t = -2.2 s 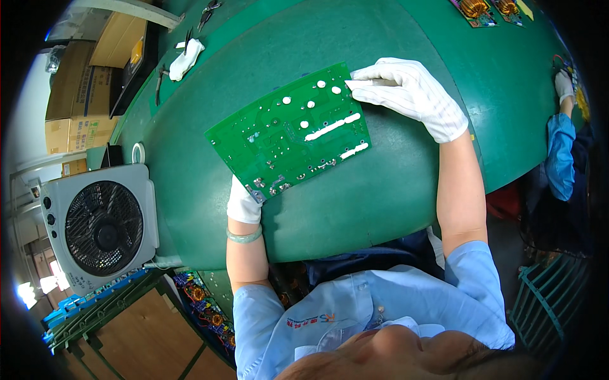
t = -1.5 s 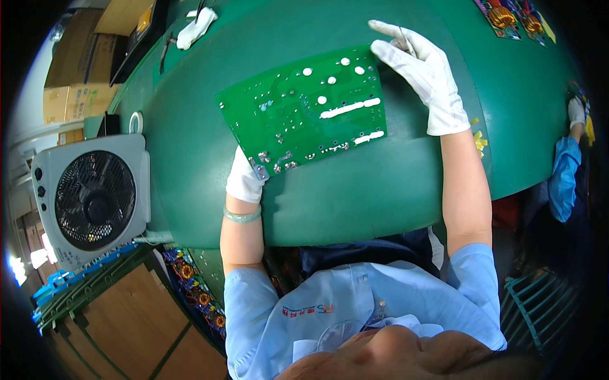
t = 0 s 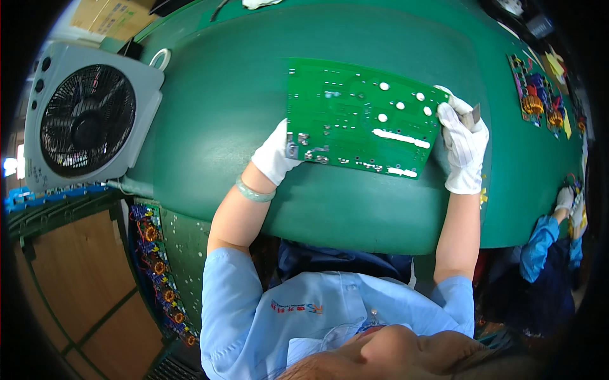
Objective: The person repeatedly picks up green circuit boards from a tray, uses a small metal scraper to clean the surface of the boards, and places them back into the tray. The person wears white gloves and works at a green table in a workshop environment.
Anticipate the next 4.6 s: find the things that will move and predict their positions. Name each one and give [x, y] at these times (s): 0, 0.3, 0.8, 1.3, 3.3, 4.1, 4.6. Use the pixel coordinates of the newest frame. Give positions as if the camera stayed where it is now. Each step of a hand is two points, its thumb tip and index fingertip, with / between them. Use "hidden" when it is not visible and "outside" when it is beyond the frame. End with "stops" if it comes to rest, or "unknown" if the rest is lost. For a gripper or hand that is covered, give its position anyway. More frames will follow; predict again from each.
green circuit board with capacitors and coil: [362, 118] [360, 116] [360, 118] [361, 123] [222, 108] [183, 197] [171, 293]
small metal scraper blade: [475, 115] [457, 105] [454, 112] [453, 123] hidden hidden hidden
left hand: [315, 114]/[332, 109] [313, 113]/[328, 114] [314, 112]/[330, 114] [314, 114]/[325, 118] [182, 125]/[191, 114] [204, 186]/[182, 177] [191, 276]/[182, 282]
right hand: [440, 103]/[438, 91] [431, 98]/[431, 87] [431, 99]/[429, 86] [436, 105]/[439, 97] [425, 94]/[426, 79] [418, 90]/[421, 80] [426, 75]/[427, 63]

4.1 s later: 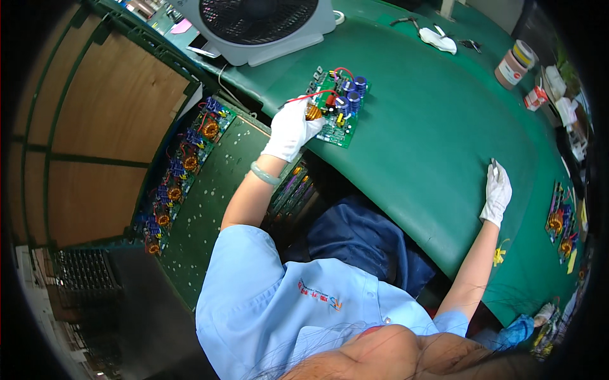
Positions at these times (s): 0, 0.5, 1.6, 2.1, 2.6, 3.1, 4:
green circuit board with capacitors and coil: [333, 106] [217, 177] [170, 263] stops
left hand: [325, 120]/[313, 100] [234, 184]/[218, 183] [175, 250]/[181, 260] [175, 254]/[178, 264] [209, 201]/[202, 203] [389, 116]/[377, 90] [441, 101]/[420, 88]
right hand: [491, 167]/[496, 162] [499, 163]/[503, 156] [504, 159]/[509, 157] [505, 156]/[510, 155] [512, 164]/[509, 152] [501, 245]/[501, 235] [498, 272]/[501, 262]

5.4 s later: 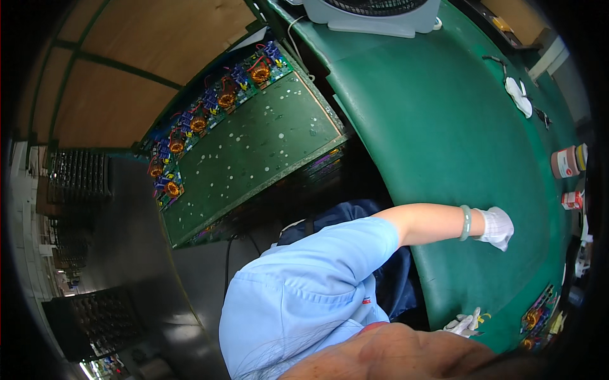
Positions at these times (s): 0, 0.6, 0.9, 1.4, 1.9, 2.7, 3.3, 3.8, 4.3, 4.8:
green circuit board with capacitors and coil: [538, 310] [538, 310] [538, 310] [539, 304] [508, 225] [483, 225] [483, 229] [487, 227] [496, 234] [492, 231]
small metal scraper blade: hidden [488, 334] [510, 322] [532, 307] [525, 293] [504, 258] [510, 263] [512, 270] stops
left hand: [504, 246]/[500, 244] [498, 243]/[501, 237] [488, 241]/[494, 236] [489, 241]/[495, 235] [513, 203]/[513, 197] [501, 214]/[505, 209] [481, 222]/[486, 237] [497, 218]/[504, 220] [482, 232]/[485, 232] [470, 227]/[479, 230]
right hand: [472, 319]/[473, 312] [489, 323]/[493, 313] [517, 323]/[523, 326] [525, 306]/[533, 313] [499, 245]/[502, 235] [492, 250]/[490, 251] [500, 253]/[497, 249] [500, 266]/[494, 258] [500, 270]/[489, 268] [499, 271]/[493, 267]

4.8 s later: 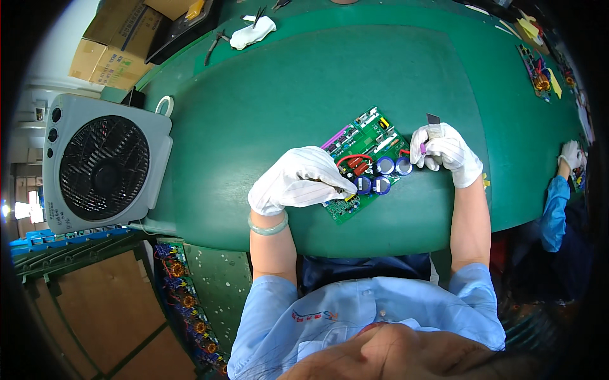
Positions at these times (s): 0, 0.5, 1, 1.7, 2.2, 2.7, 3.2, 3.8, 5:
green circuit board with capacitors and coil: [360, 164] [359, 163] [365, 169] [388, 200] [391, 200] [393, 196] [394, 197] [396, 203] [373, 194]
small metal scraper blade: [434, 126] [416, 133] [437, 122] [378, 145] [377, 151] [395, 149] [398, 152] [419, 144] [388, 163]
left hand: [338, 199]/[347, 189] [338, 182]/[320, 141] [346, 170]/[335, 129] [376, 191]/[364, 156] [378, 189]/[364, 153] [378, 186]/[365, 155] [377, 185]/[365, 154] [364, 186]/[363, 156] [335, 186]/[338, 150]
right hand: [427, 147]/[418, 152] [401, 148]/[396, 152] [418, 131]/[409, 138] [378, 164]/[392, 154] [379, 163]/[391, 156] [406, 162]/[417, 153] [403, 160]/[420, 158] [426, 165]/[426, 157] [387, 184]/[397, 173]

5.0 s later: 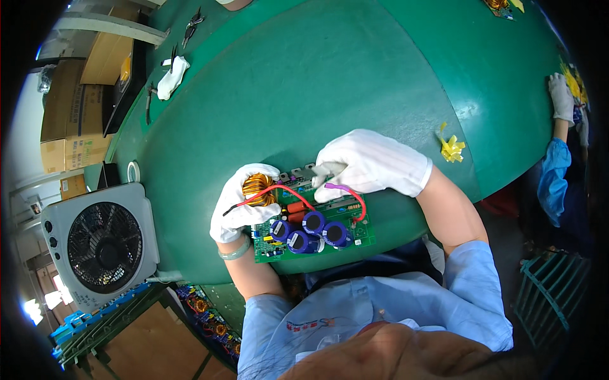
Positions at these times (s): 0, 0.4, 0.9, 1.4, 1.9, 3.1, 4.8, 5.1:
green circuit board with capacitors and coil: [309, 214] [308, 214] [294, 203] [293, 203] [294, 199] [298, 157] [306, 152] [306, 150]
small metal scraper blade: [322, 171] [315, 178] [316, 136] [313, 132] [324, 146] [394, 53] [362, 97] [363, 95]
left hand: [274, 214]/[271, 173] [277, 210]/[272, 173] [265, 184]/[269, 157] [265, 181]/[271, 158] [267, 180]/[270, 158] [277, 169]/[256, 136] [285, 159]/[276, 135] [287, 156]/[277, 137]
right hand: [325, 196]/[338, 176] [316, 200]/[340, 179] [326, 175]/[325, 169] [327, 174]/[323, 160] [343, 164]/[318, 144] [365, 75]/[358, 72] [347, 129]/[339, 104] [346, 128]/[338, 105]

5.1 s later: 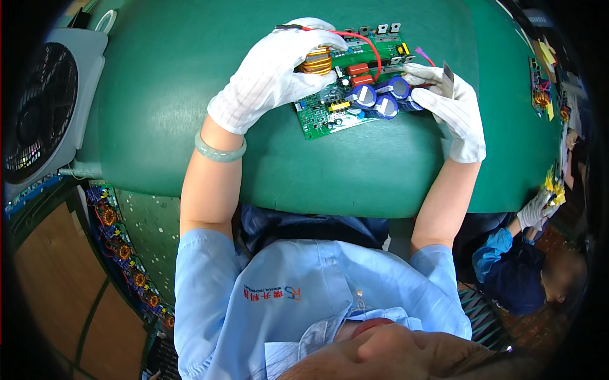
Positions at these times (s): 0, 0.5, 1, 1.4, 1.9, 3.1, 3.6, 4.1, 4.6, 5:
green circuit board with capacitors and coil: [357, 83] [361, 47] [346, 45] [343, 43] [317, 41] [315, 38] [318, 36] [316, 35] [312, 31] [312, 29]
small metal scraper blade: [447, 80] [490, 71] [469, 72] [467, 73] [389, 71] [375, 70] [368, 78] [374, 70] [373, 73] [383, 61]
left hand: [329, 75]/[340, 49] [297, 27]/[308, 23] [292, 45]/[319, 45] [287, 39]/[316, 43] [251, 36]/[270, 42] [258, 35]/[273, 41] [259, 32]/[275, 38] [254, 34]/[274, 41] [249, 31]/[273, 37] [251, 29]/[276, 38]
right hand: [416, 92]/[410, 68] [477, 55]/[456, 41] [438, 60]/[432, 48] [437, 63]/[429, 48] [398, 76]/[396, 63] [385, 75]/[388, 66] [380, 79]/[384, 69] [384, 73]/[390, 65] [384, 78]/[388, 68] [396, 64]/[401, 56]

